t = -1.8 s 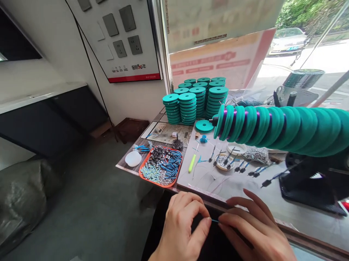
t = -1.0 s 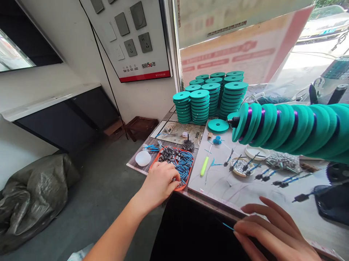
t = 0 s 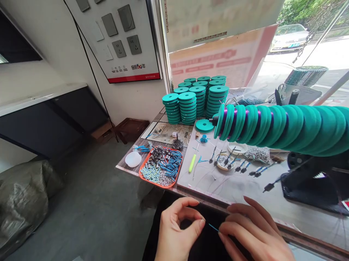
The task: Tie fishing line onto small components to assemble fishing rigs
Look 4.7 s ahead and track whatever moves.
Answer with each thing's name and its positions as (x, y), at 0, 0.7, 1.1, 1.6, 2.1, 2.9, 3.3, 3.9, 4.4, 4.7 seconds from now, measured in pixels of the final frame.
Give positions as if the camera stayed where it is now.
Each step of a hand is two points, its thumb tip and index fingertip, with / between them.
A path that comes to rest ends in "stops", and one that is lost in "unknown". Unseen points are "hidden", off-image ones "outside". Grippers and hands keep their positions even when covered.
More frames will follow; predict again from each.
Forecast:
fishing line rig with dark sinker: (269, 187) (267, 186) (264, 180) (261, 180) (272, 181) (258, 176) (255, 177) (253, 177) (251, 177) (250, 173)
thin blue sleeve: (213, 228) (214, 220) (208, 206) (207, 205) (217, 214) (200, 192) hidden hidden hidden hidden
small metal swivel: (204, 221) (212, 221) (206, 205) (203, 200) hidden hidden hidden hidden hidden hidden
left hand: (204, 221)/(197, 204) (207, 223)/(208, 207) (205, 220)/(207, 201) (202, 198)/(198, 188) (208, 209)/(211, 194) (188, 210)/(197, 208) (187, 215)/(198, 219) (186, 213)/(196, 218) (185, 212)/(194, 219) (187, 209)/(199, 209)
right hand: (226, 226)/(221, 236) (223, 223)/(219, 223) (217, 208)/(215, 214) (218, 207)/(213, 211) (228, 216)/(224, 220) (206, 187)/(209, 200) (205, 183)/(205, 198) (202, 185)/(205, 199) (204, 186)/(208, 202) (238, 201)/(228, 202)

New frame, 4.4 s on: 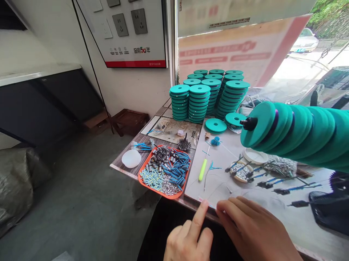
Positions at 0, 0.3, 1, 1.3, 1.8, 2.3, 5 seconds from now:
fishing line rig with dark sinker: (299, 204) (282, 190) hidden hidden hidden hidden (302, 218)
row of teal spools on a spindle: (301, 133) (301, 133) (301, 133) (301, 133) (291, 131) outside outside
left hand: (195, 232)/(205, 240) (199, 229)/(211, 228) (208, 218)/(220, 198) unknown
right hand: (227, 205)/(226, 222) (266, 226)/(249, 224) (305, 232)/(264, 224) (304, 233)/(267, 224) (318, 249)/(272, 230) (295, 239)/(268, 237) (301, 239)/(273, 230)

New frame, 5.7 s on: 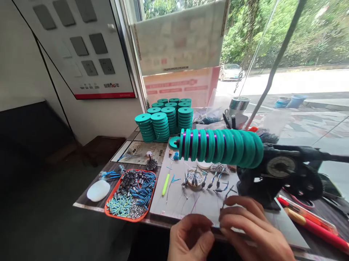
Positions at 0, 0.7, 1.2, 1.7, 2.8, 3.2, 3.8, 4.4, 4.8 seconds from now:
fishing line rig with dark sinker: (222, 210) hidden hidden hidden hidden (231, 224) (233, 224) (231, 223) (228, 223)
right hand: (226, 222)/(226, 230) (227, 232)/(227, 238) (230, 227)/(234, 248) (223, 235)/(230, 251) (226, 239)/(229, 254) (228, 253)/(221, 253) (227, 249)/(228, 259) (227, 251)/(225, 256) (224, 255)/(220, 257)

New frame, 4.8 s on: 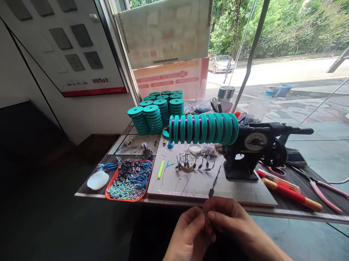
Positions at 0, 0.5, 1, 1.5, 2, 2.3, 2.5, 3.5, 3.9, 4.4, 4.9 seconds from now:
fishing line rig with dark sinker: (211, 192) (211, 193) (212, 195) (213, 197) (214, 196) (213, 196) (215, 196) (214, 198) (194, 184) (196, 185) (199, 194)
thin blue sleeve: hidden hidden hidden hidden (211, 220) (211, 221) (212, 220) (217, 224) (181, 200) (186, 202) (186, 216)
left hand: (204, 214)/(205, 225) (207, 217)/(211, 231) (209, 220)/(213, 233) (212, 222)/(212, 233) (212, 225)/(213, 232) (213, 224)/(214, 232) (212, 223)/(214, 231) (220, 229)/(218, 238) (185, 204)/(183, 205) (189, 206)/(185, 207) (189, 218)/(188, 224)
right hand: (207, 214)/(204, 218) (204, 210)/(203, 213) (205, 211)/(205, 217) (208, 216)/(206, 218) (264, 196)/(258, 194) (265, 210)/(261, 208) (274, 241)/(273, 240) outside (229, 260)/(222, 260) (232, 260)/outside (201, 243)/(195, 244)

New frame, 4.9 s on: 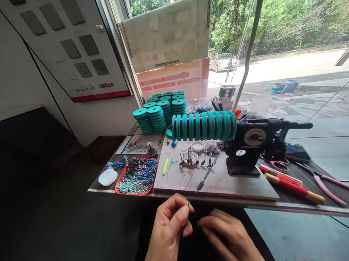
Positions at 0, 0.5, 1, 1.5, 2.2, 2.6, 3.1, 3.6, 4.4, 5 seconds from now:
fishing line rig with dark sinker: (201, 186) (197, 183) (205, 185) (211, 190) (217, 196) (213, 191) hidden hidden hidden (214, 188)
thin blue sleeve: (189, 204) (186, 199) (195, 204) (205, 209) (203, 209) (206, 211) hidden hidden hidden hidden
left hand: (191, 205)/(191, 211) (188, 200)/(188, 208) (197, 201)/(203, 210) (206, 210)/(211, 217) (205, 211)/(204, 212) (209, 213)/(207, 217) (202, 205)/(203, 220) (204, 206)/(199, 218) (196, 203)/(207, 202) (210, 209)/(212, 212)
right hand: (204, 230)/(198, 232) (201, 204)/(197, 188) (209, 197)/(209, 169) (224, 199)/(222, 190) (212, 202)/(210, 200) (211, 215)/(208, 210) (198, 206)/(200, 216) (192, 207)/(195, 210) (195, 179)/(193, 186) (214, 233)/(218, 240)

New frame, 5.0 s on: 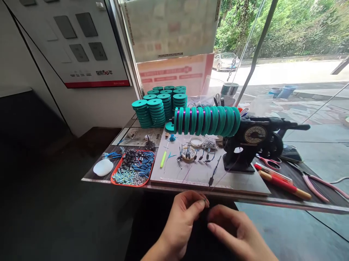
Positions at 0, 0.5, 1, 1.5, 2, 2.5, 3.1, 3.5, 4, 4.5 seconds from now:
fishing line rig with dark sinker: (211, 181) (215, 181) (213, 181) (211, 183) (217, 188) (218, 188) (215, 186) (213, 185) (210, 183) (213, 186)
left hand: (207, 201)/(207, 204) (210, 201)/(210, 206) (207, 199)/(205, 201) (207, 203)/(206, 206) (213, 208)/(209, 214) (212, 209)/(212, 218) (201, 195)/(202, 205) (194, 203)/(204, 201) (204, 205)/(201, 206) (204, 208)/(205, 214)
right hand: (209, 224)/(211, 230) (196, 218)/(199, 228) (206, 218)/(205, 228) (207, 221)/(205, 226) (209, 211)/(209, 222) (224, 224)/(214, 227) (197, 187)/(199, 202) (192, 178)/(196, 187) (220, 225)/(204, 221) (210, 227)/(207, 236)

